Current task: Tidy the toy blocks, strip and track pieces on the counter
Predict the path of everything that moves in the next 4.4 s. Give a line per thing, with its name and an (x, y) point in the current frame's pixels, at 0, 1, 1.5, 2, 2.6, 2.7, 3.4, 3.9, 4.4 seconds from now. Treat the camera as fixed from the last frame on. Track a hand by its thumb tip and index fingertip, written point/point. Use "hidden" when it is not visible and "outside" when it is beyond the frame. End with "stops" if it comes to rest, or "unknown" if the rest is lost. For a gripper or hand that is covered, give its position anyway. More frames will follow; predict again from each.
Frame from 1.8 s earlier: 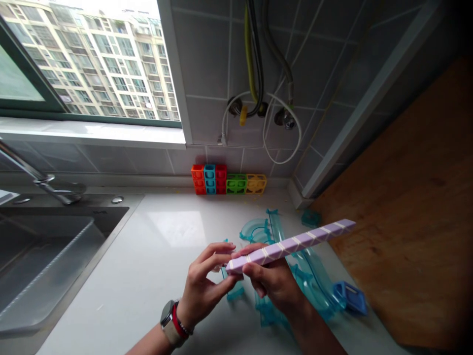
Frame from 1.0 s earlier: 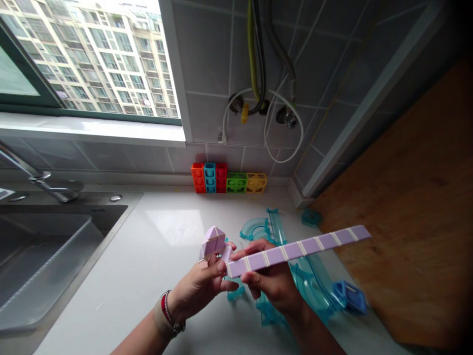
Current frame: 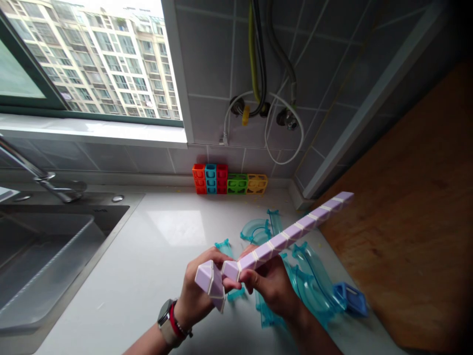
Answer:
purple and white segmented twist strip: (281, 242) (301, 282) (307, 279) (313, 282) (271, 299) (280, 291) (280, 295) (316, 272) (299, 261)
left hand: (239, 283)/(231, 267) (230, 256)/(232, 258) (236, 265)/(234, 259) (226, 272)/(230, 277) (225, 256)/(230, 244) (225, 256)/(229, 247) (230, 265)/(236, 255) (231, 270)/(240, 274) (238, 273)/(240, 268)
right hand: (238, 274)/(240, 271) (243, 258)/(245, 248) (240, 262)/(243, 253) (234, 287)/(231, 271) (237, 268)/(233, 255) (238, 267)/(233, 256) (234, 276)/(233, 261) (245, 268)/(240, 269) (256, 252)/(248, 261)

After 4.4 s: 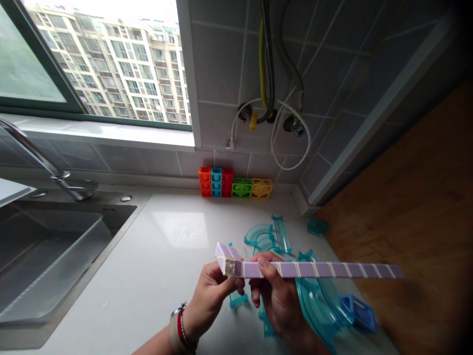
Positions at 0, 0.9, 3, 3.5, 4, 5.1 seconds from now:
purple and white segmented twist strip: (305, 269) (320, 259) hidden (169, 280) (179, 272) (300, 271)
left hand: (242, 278)/(244, 273) (240, 287)/(235, 267) unknown
right hand: (261, 259)/(252, 266) (241, 279)/(243, 271) unknown

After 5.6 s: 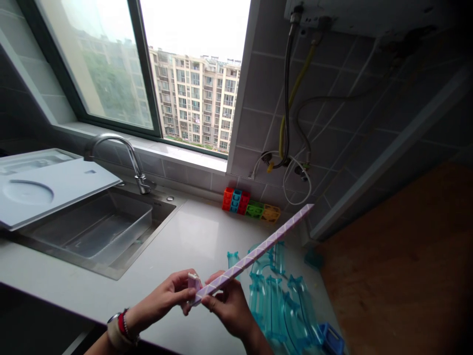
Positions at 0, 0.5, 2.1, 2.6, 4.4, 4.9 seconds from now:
purple and white segmented twist strip: (245, 262) (245, 263) (251, 274) (251, 275) hidden (173, 246)
left hand: (199, 290)/(197, 296) (193, 295)/(193, 301) (183, 319)/(182, 325) (175, 319)/(170, 322) unknown
right hand: (201, 300)/(205, 291) (192, 303)/(202, 289) (186, 315)/(200, 297) (178, 321)/(197, 299) (203, 322)/(199, 311) (249, 343)/(241, 339)

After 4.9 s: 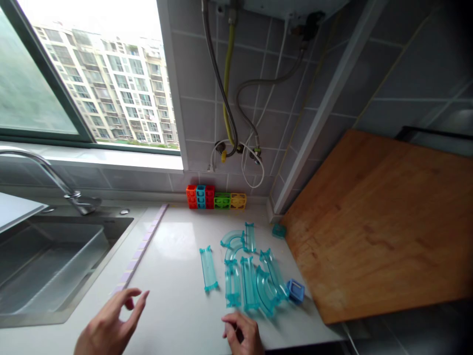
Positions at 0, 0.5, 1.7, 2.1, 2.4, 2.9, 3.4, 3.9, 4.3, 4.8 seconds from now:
straight teal track piece: (209, 269) (208, 269) (183, 267) (184, 278) (187, 278) (189, 278) (188, 272) (194, 276) (188, 289) (179, 307)
straight teal track piece: (250, 238) (250, 238) (250, 238) (252, 237) (258, 233) (258, 228) (255, 228) (207, 273) (204, 284) (198, 298)
left hand: (145, 301)/(138, 295) (210, 294)/(217, 277) (179, 266)/(178, 259) (180, 279)/(183, 269) (183, 280)/(187, 270) (188, 279)/(189, 271) (186, 273)/(185, 261) (192, 281)/(192, 264) (188, 291)/(187, 270) (177, 312)/(179, 284)
right hand: (227, 326)/(220, 325) (224, 331)/(218, 328) (248, 233)/(250, 230) (249, 232)/(253, 229) (251, 227)/(255, 225) (253, 227)/(255, 220) (251, 227)/(255, 216) (203, 273)/(207, 258) (199, 286)/(203, 266) (189, 307)/(196, 280)

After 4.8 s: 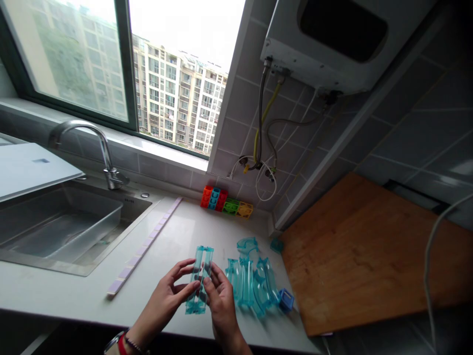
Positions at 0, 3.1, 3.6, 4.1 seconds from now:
straight teal track piece: (195, 279) (171, 242) stops
straight teal track piece: (205, 280) (175, 246) stops
curved teal track piece: (247, 244) (231, 239) (232, 243) (219, 241)
left hand: (198, 279)/(196, 261) (241, 236)/(238, 234) (242, 236)/(240, 234) (229, 232)/(225, 231)

